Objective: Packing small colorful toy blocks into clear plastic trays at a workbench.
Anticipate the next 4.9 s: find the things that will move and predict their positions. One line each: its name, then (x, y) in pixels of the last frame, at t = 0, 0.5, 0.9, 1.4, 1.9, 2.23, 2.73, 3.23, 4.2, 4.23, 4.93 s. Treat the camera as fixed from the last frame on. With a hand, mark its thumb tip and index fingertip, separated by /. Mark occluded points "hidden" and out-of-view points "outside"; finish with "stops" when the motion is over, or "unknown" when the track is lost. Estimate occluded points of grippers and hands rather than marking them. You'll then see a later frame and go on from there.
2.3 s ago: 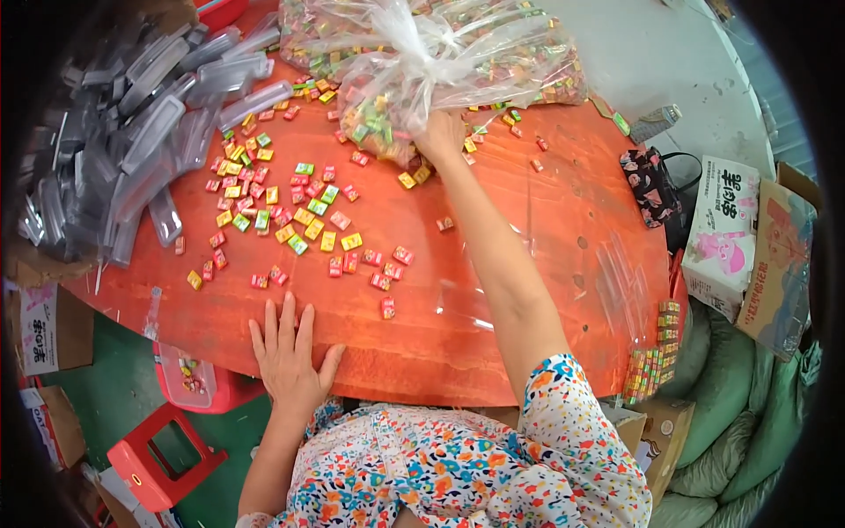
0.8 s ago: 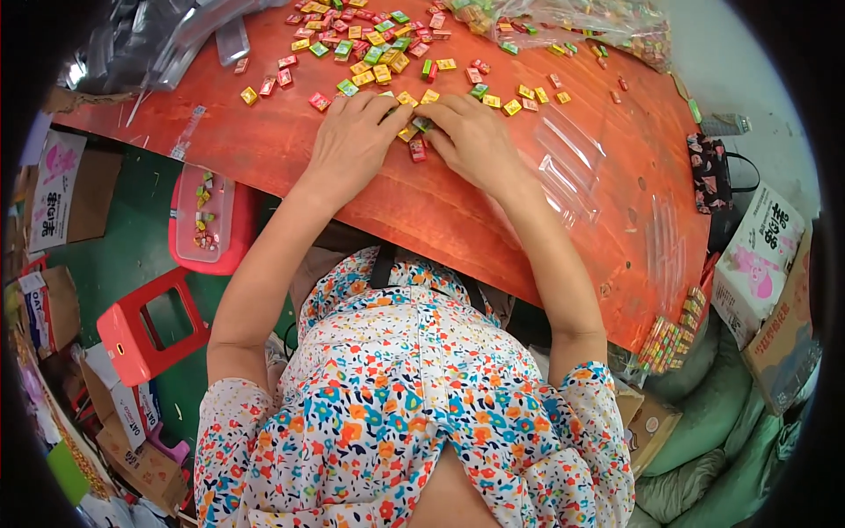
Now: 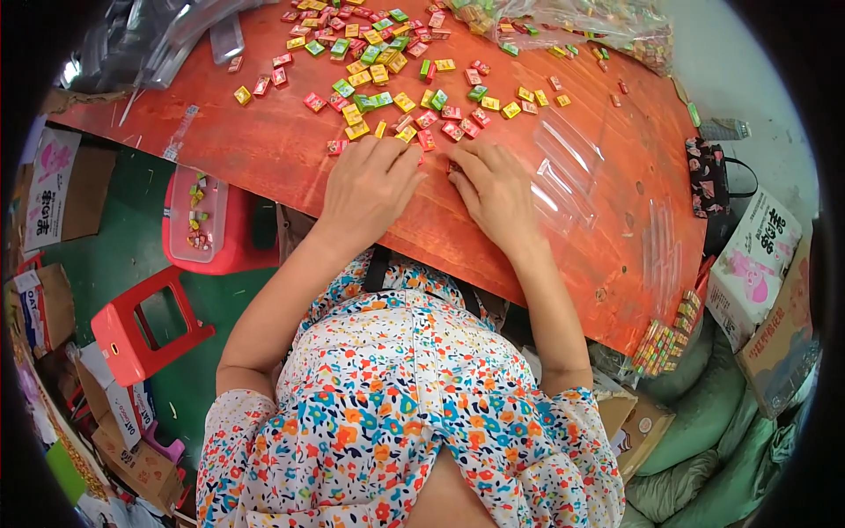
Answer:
green toy block: hidden (385, 148) (385, 148) (385, 148) (385, 148) (385, 148) (385, 148) (385, 148) (441, 186) stops
left hand: (414, 177)/(414, 150) (405, 196)/(409, 170) (398, 167)/(401, 149) (406, 168)/(408, 154) (397, 178)/(408, 149) (419, 188)/(429, 159) (409, 191)/(413, 160) (430, 203)/(430, 175) (421, 201)/(420, 170) (417, 202)/(415, 171) (383, 140)/(371, 127)
right hand: (453, 174)/(453, 150) (440, 103)/(442, 83) (441, 186)/(435, 158) (459, 184)/(453, 159) (455, 187)/(454, 153) (456, 194)/(453, 162) (440, 183)/(441, 148) (410, 151)/(402, 136) (439, 174)/(441, 152) (437, 172)/(439, 149) (439, 139)/(442, 116)

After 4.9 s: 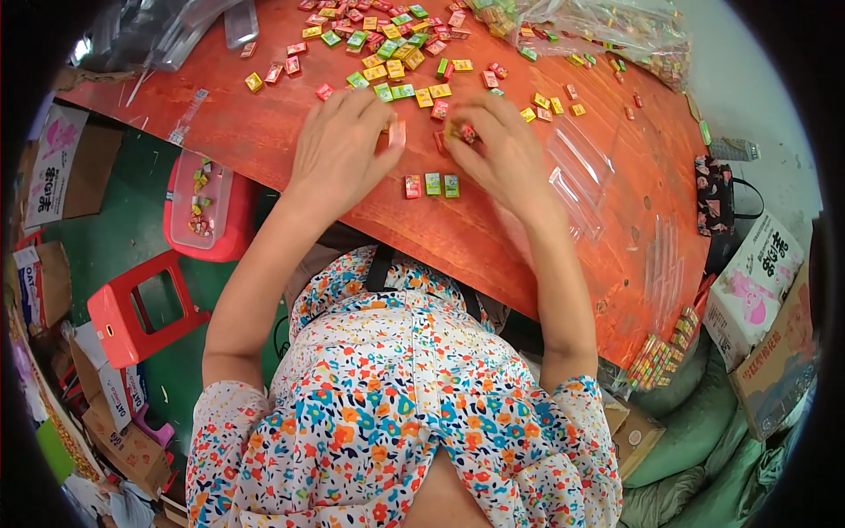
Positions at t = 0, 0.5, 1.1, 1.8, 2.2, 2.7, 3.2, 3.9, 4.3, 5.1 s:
row of green, red and yellow toy blocks: (432, 185) (432, 185) (432, 185) (432, 183) (433, 185) (436, 182) (427, 184) (433, 182) (423, 181) (457, 182)
green toy block: (452, 186) (452, 186) (452, 186) (448, 183) (460, 155) hidden hidden hidden hidden hidden
left hand: (394, 137)/(382, 123) (383, 132)/(370, 109) (381, 162)/(379, 140) (397, 207)/(397, 164) (399, 206)/(396, 171) (410, 208)/(411, 171) (388, 210)/(382, 162) (403, 208)/(400, 167) (402, 202)/(402, 169) (431, 194)/(434, 166)
right hand: (450, 140)/(455, 117) (449, 135)/(452, 112) (482, 142)/(480, 113) (466, 199)/(474, 164) (460, 175)/(457, 136) (463, 196)/(460, 160) (482, 151)/(476, 125) (480, 197)/(479, 174) (451, 195)/(453, 162) (475, 198)/(478, 174)

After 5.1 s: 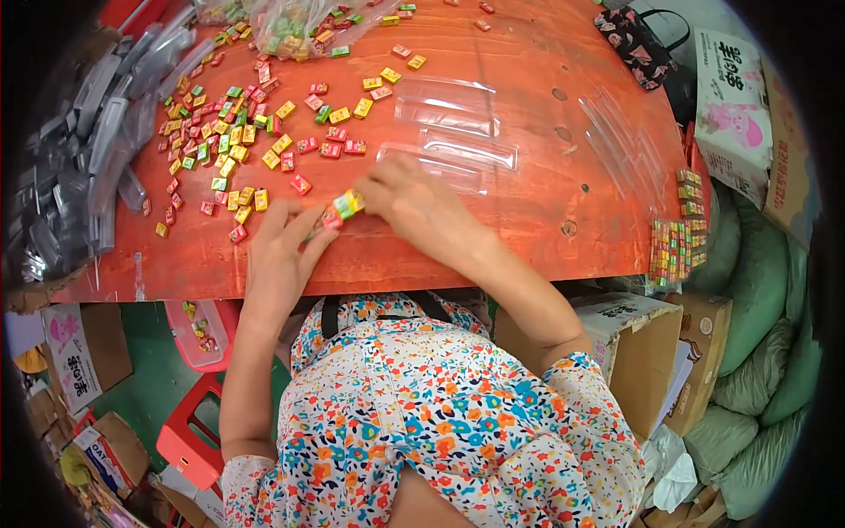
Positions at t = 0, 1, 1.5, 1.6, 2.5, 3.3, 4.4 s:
row of green, red and yellow toy blocks: (341, 209) (445, 91) stops
left hand: (329, 231)/(317, 206) (445, 139)/(426, 78) (414, 183)/(373, 112) (379, 197)/(326, 134) (304, 227)/(288, 207) (305, 243)/(289, 238) (271, 171)/(258, 172)
right hand: (372, 209)/(360, 187) (457, 109)/(461, 74) (403, 115)/(401, 80) (366, 132)/(360, 97) (329, 183)/(309, 172) (335, 178)/(321, 161) (292, 163)/(267, 154)

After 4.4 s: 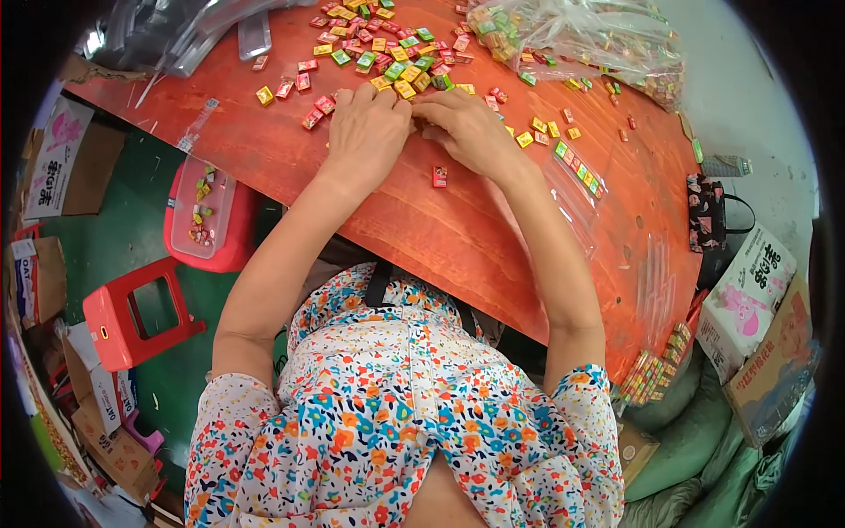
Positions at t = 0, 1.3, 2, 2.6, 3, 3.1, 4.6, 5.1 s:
row of green, yellow and red toy blocks: hidden (426, 187) (426, 187) (426, 187) (426, 187) (426, 187) (584, 187) (594, 188)
left hand: (407, 125)/(395, 116) (442, 99)/(443, 93) (388, 183)/(398, 156) (359, 133)/(357, 112) (367, 101)/(361, 89) (366, 114)/(362, 99) (546, 175)/(550, 159) (534, 189)/(556, 148)
right hand: (427, 132)/(413, 108) (483, 109)/(481, 103) (465, 187)/(454, 162) (430, 124)/(427, 101) (445, 133)/(439, 112) (452, 146)/(447, 125) (566, 201)/(575, 185) (570, 206)/(584, 189)

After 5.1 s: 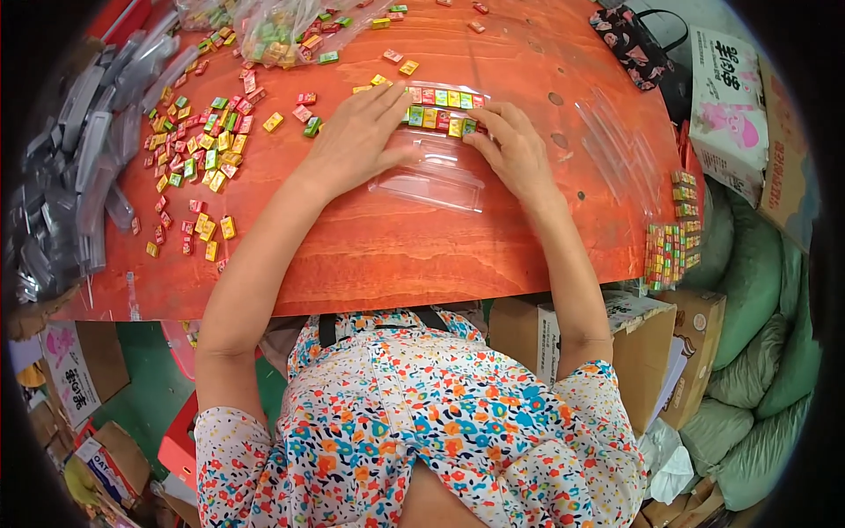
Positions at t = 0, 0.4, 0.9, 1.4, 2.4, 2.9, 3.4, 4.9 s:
left hand: (415, 148)/(408, 93) (430, 183)/(415, 106) (411, 209)/(368, 129) (304, 269)/(260, 229) (320, 125)/(325, 112) (334, 123)/(330, 113) (274, 251)/(265, 245) (290, 253)/(278, 237)
right hand: (468, 135)/(470, 108) (437, 162)/(441, 111) (412, 152)/(408, 101) (353, 153)/(338, 136) (361, 91)/(362, 70) (370, 114)/(368, 103) (325, 222)/(308, 207) (329, 202)/(338, 187)

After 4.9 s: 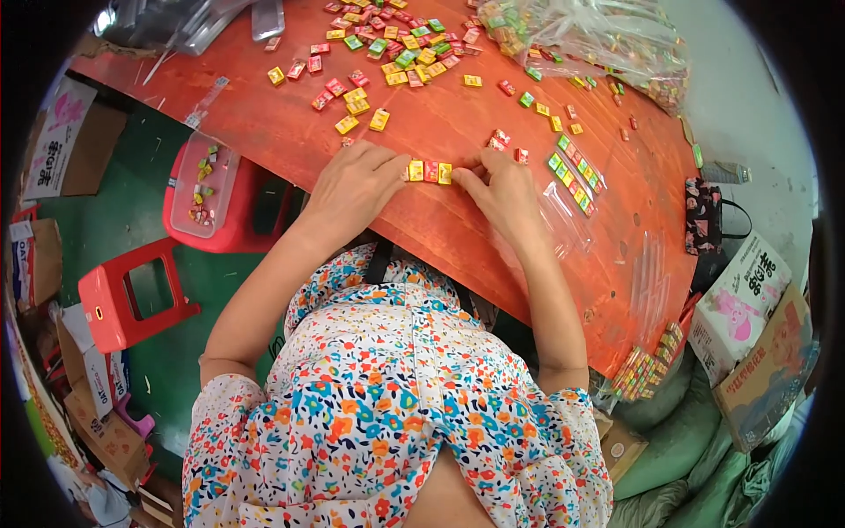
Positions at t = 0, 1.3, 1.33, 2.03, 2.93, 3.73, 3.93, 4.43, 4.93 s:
row of red and yellow toy blocks: (430, 172) (433, 173) (433, 173) (429, 172) (512, 193) (551, 200) (551, 200) (556, 204) (560, 206)
left hand: (400, 183)/(402, 163) (323, 102)/(321, 89) (323, 103)/(320, 90) (394, 185)/(384, 154) (489, 194)/(495, 174) (518, 232)/(550, 179) (524, 240)/(552, 183) (531, 252)/(551, 186) (526, 260)/(556, 200)
right hand: (458, 170)/(468, 164) (474, 150)/(468, 127) (482, 160)/(477, 137) (472, 183)/(467, 160) (525, 210)/(533, 191) (544, 229)/(569, 203) (529, 234)/(557, 201) (537, 236)/(559, 204) (558, 229)/(573, 204)

